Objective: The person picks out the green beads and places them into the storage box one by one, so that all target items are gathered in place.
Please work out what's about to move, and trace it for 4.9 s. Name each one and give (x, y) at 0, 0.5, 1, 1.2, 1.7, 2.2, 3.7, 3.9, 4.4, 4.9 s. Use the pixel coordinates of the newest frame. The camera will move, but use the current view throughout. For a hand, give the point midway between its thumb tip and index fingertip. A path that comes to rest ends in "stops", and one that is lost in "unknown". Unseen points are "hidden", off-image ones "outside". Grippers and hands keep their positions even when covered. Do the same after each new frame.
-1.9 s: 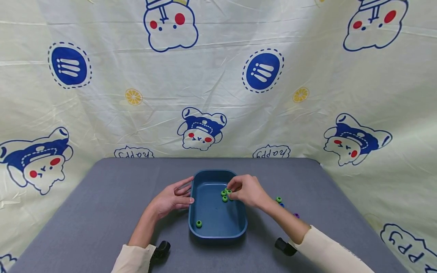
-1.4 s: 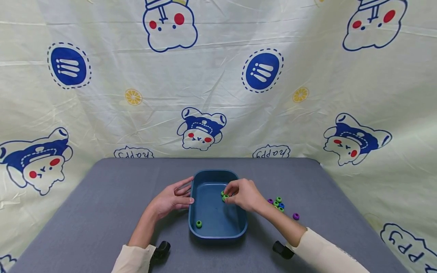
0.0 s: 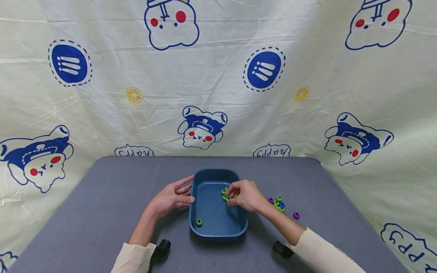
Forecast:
right hand: (235, 198) (235, 198) (235, 198) (235, 198) (235, 198) (235, 198) (267, 189) (274, 190) (283, 192) (286, 195)

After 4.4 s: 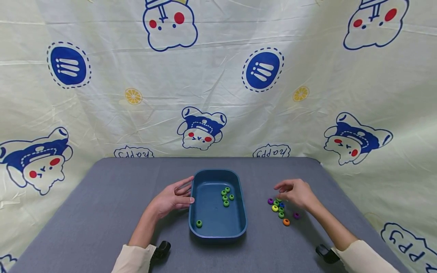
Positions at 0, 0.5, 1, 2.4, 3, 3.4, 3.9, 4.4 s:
green bead: (279, 199) (279, 199) (278, 199) (277, 198) (277, 195) (270, 191) (259, 187) (247, 186)
right hand: (283, 192) (286, 195) (285, 198) (284, 199) (283, 195) (276, 191) (265, 188) (253, 186)

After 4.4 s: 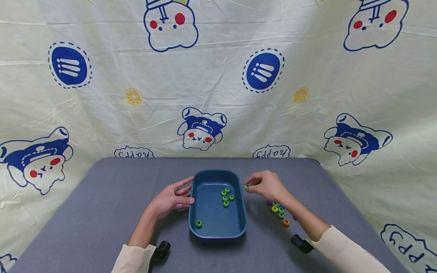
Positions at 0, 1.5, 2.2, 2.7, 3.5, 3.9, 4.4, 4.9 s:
green bead: (247, 187) (221, 193) (220, 194) (221, 194) (220, 195) (220, 200) stops
right hand: (253, 186) (227, 193) (226, 193) (226, 194) (226, 195) (226, 194) (226, 193) (234, 188)

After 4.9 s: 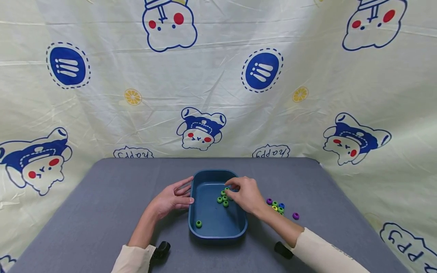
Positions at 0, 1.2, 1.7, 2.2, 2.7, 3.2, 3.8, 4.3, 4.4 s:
green bead: (280, 215) (280, 215) (280, 215) (280, 215) (280, 215) (280, 216) (271, 204) (257, 194) (254, 192)
right hand: (233, 187) (273, 200) (281, 210) (283, 214) (284, 215) (284, 215) (276, 202) (262, 194) (259, 192)

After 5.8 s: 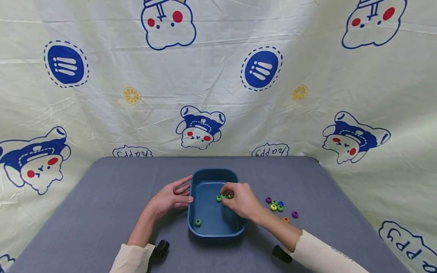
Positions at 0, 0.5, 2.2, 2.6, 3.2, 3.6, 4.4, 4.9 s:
green bead: (223, 196) (221, 197) (221, 199) (221, 200) (218, 205) stops
right hand: (229, 196) (227, 196) (225, 200) (225, 200) (225, 200) (227, 196) (256, 189) (274, 194)

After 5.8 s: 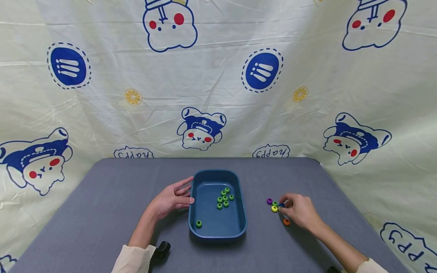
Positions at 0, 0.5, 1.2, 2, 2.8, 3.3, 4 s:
green bead: (280, 209) (280, 209) (280, 209) (272, 198) (250, 189) (234, 190) (226, 198)
right hand: (285, 206) (285, 208) (285, 209) (277, 197) (256, 189) (241, 190) (232, 198)

